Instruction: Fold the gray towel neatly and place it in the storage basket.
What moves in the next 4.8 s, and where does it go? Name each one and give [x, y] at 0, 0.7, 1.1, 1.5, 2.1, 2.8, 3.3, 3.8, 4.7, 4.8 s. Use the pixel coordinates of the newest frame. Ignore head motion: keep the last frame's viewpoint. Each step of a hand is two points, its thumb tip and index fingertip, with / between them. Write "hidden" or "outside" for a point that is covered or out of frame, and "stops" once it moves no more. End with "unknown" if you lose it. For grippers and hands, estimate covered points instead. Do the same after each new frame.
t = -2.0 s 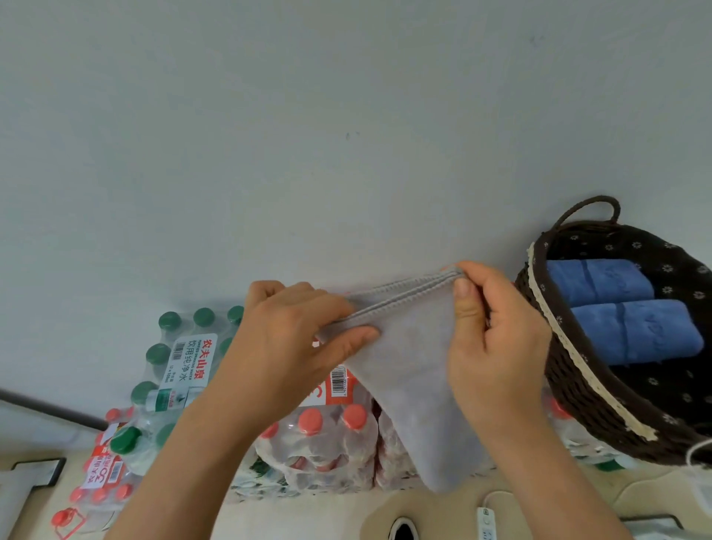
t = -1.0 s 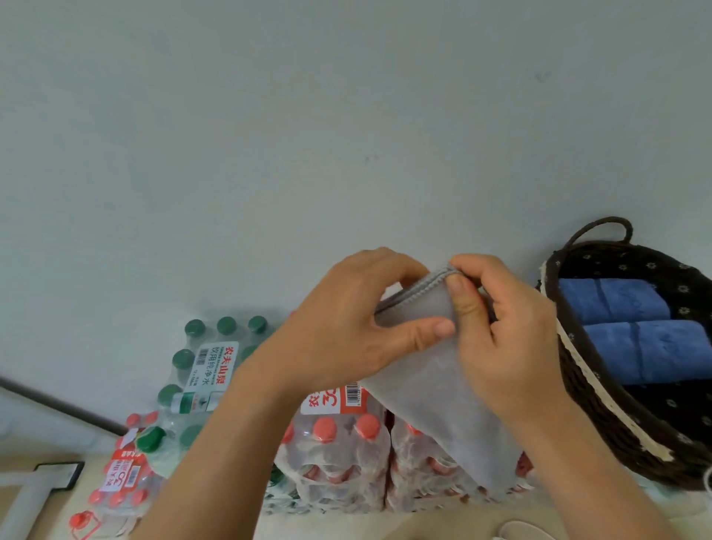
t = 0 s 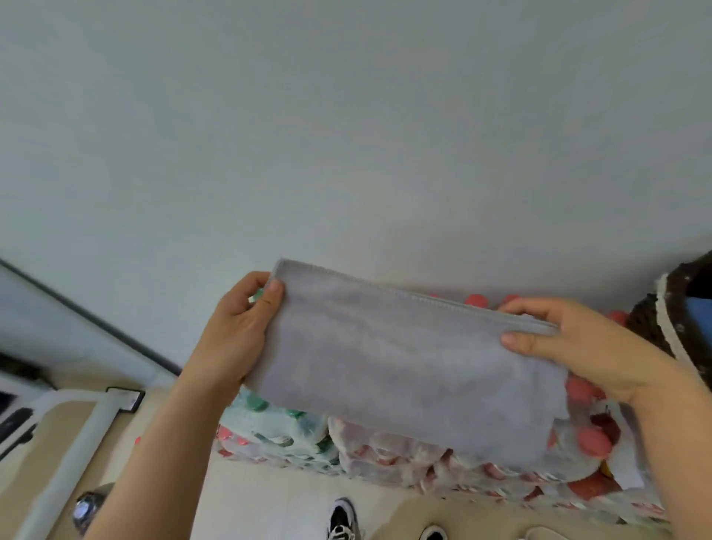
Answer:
gray towel: [406, 365] [293, 348] [252, 340] [306, 356] [276, 344] [292, 346] [459, 361] [462, 367] [366, 350] [358, 348]
left hand: [283, 277]/[295, 294] [214, 314]/[219, 320] [316, 333]/[333, 299] [359, 309]/[351, 316] [373, 309]/[366, 321] [390, 311]/[390, 316] [434, 368]/[436, 346] [375, 355]/[359, 327] [308, 322]/[299, 324] [298, 317]/[293, 325]
right hand: [500, 345]/[489, 328] [363, 311]/[361, 311] [341, 318]/[337, 319] [371, 338]/[376, 347] [374, 345]/[385, 345] [390, 349]/[395, 354] [559, 355]/[569, 368] [557, 373]/[588, 349] [361, 356]/[383, 324] [351, 358]/[373, 324]

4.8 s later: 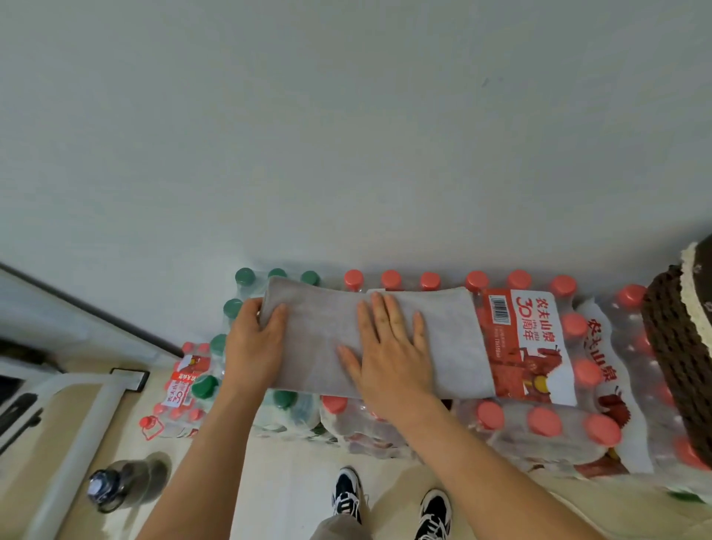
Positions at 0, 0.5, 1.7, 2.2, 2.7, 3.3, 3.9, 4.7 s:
gray towel: [350, 334] [373, 332] [421, 330] [384, 356] [385, 340] [381, 329] [382, 352] [385, 353]
left hand: [282, 303]/[278, 312] [348, 281]/[336, 260] [391, 399]/[411, 357] [446, 426]/[437, 389] [387, 398]/[391, 364] [378, 402]/[384, 387] [367, 420]/[375, 404] [353, 357]/[347, 352]
right hand: [342, 345]/[367, 306] [384, 323]/[376, 305] [468, 334]/[480, 318] [400, 323]/[383, 308] [418, 328]/[432, 295] [400, 385]/[401, 363] [411, 411]/[412, 403] [410, 345]/[414, 330]

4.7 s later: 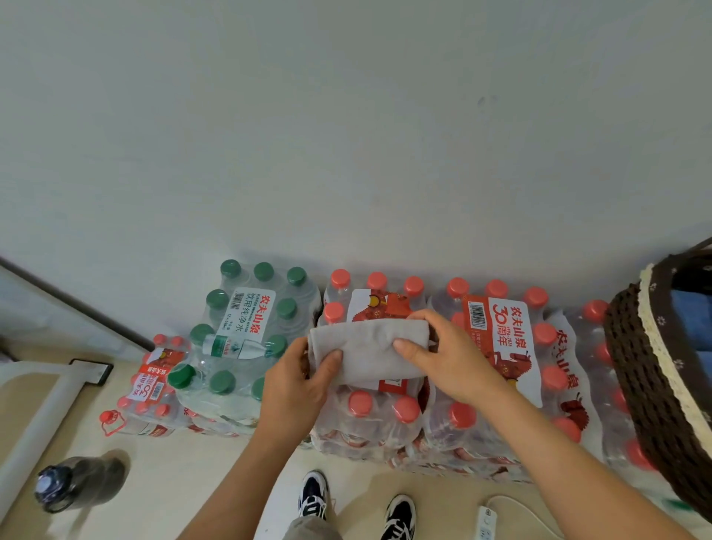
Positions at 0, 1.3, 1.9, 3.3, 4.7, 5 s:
gray towel: [369, 350] [383, 379] outside outside outside outside
left hand: [338, 353]/[333, 347] [352, 396]/[355, 359] outside outside outside outside
right hand: [394, 343]/[399, 329] [417, 386]/[416, 353] outside outside outside outside

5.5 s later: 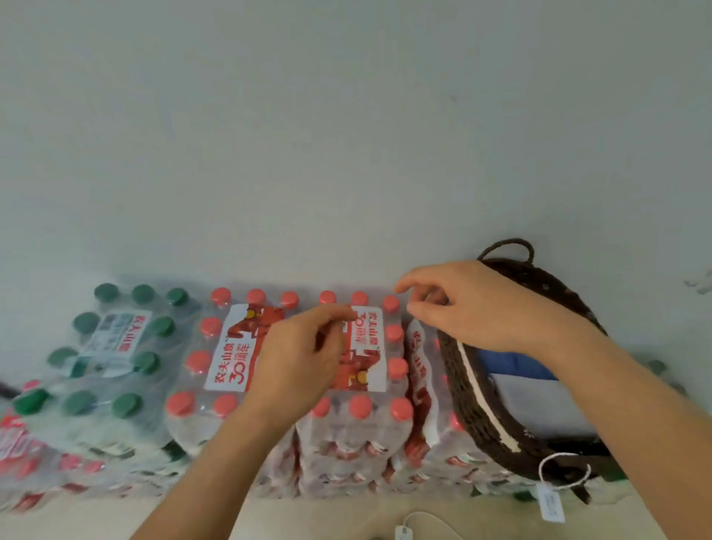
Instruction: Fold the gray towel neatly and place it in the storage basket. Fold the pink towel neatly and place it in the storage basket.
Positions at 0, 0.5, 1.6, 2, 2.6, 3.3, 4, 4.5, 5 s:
pink towel: hidden outside outside outside outside outside outside outside [126, 332]
left hand: [333, 322]/[353, 315] outside outside outside outside outside outside outside outside
right hand: [403, 303]/[386, 291] outside outside outside outside unknown

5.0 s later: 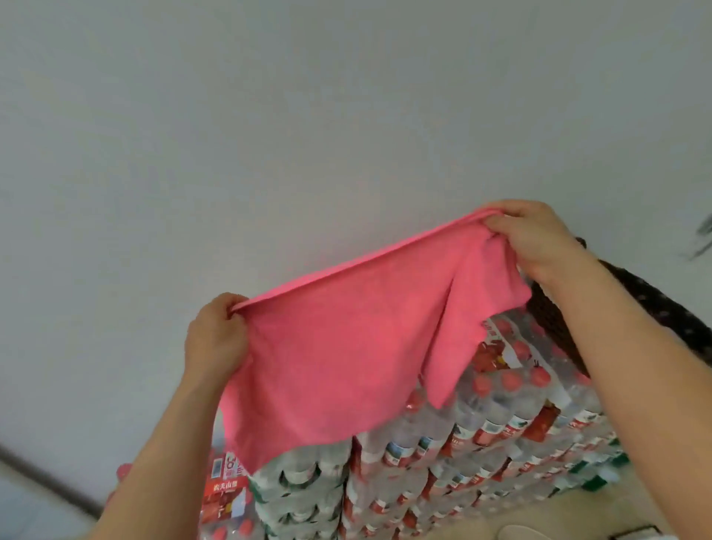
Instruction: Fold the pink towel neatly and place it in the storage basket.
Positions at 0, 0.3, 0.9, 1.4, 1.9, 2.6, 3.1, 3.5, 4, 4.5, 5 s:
pink towel: [367, 334] [397, 257] [387, 374] [378, 364] [396, 342] [413, 341] [397, 370] [382, 386] [377, 381] [366, 373] [372, 355]
left hand: [231, 318]/[253, 297] [283, 321]/[301, 298] [320, 427]/[327, 434] [485, 308]/[486, 310] [485, 293]/[476, 292] [490, 285]/[496, 284] [398, 302]/[393, 297] [393, 323]/[391, 301] [375, 325]/[365, 314] [434, 378]/[417, 386] [412, 358]/[407, 360]
right hand: [486, 221]/[473, 209] [531, 267]/[516, 259] [524, 411]/[513, 396] [529, 355]/[522, 346] [547, 346]/[541, 349] [548, 371]/[549, 362] [468, 379]/[484, 384] [465, 343]/[452, 334] [446, 336]/[442, 311] [388, 334]/[373, 344] [393, 302]/[390, 296]

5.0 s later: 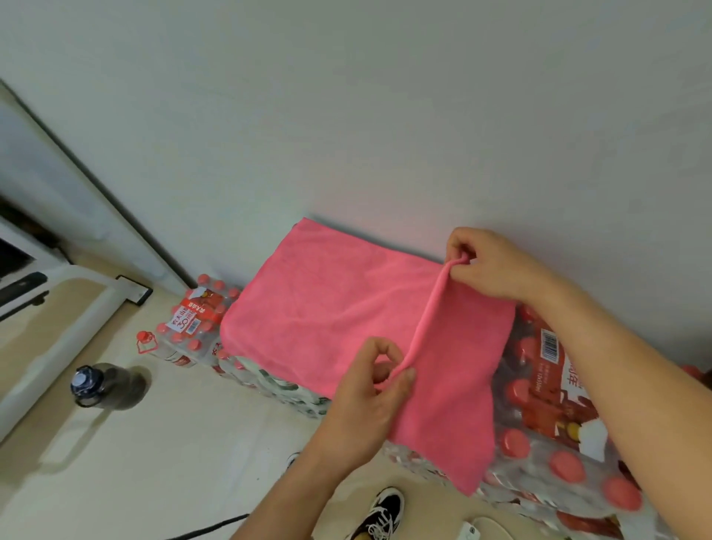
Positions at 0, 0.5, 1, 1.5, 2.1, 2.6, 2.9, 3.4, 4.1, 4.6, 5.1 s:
pink towel: [384, 323] [340, 338] [327, 328] [340, 325] [346, 328] [513, 231] [634, 287] [506, 390] stops
left hand: [412, 366]/[400, 367] [254, 304]/[271, 293] [234, 312]/[235, 279] [266, 270]/[264, 251] [296, 213]/[301, 222] [380, 106]/[408, 75] [429, 241]/[456, 226] [380, 385]/[397, 353] [366, 393]/[364, 393] [365, 398]/[367, 382] [367, 383]/[373, 389]
right hand: [454, 272]/[452, 263] [348, 217]/[338, 189] [306, 229]/[305, 200] [437, 276]/[463, 257] [444, 289]/[443, 290] outside outside outside [377, 407]/[391, 403] [381, 394]/[380, 401] [373, 407]/[371, 404]

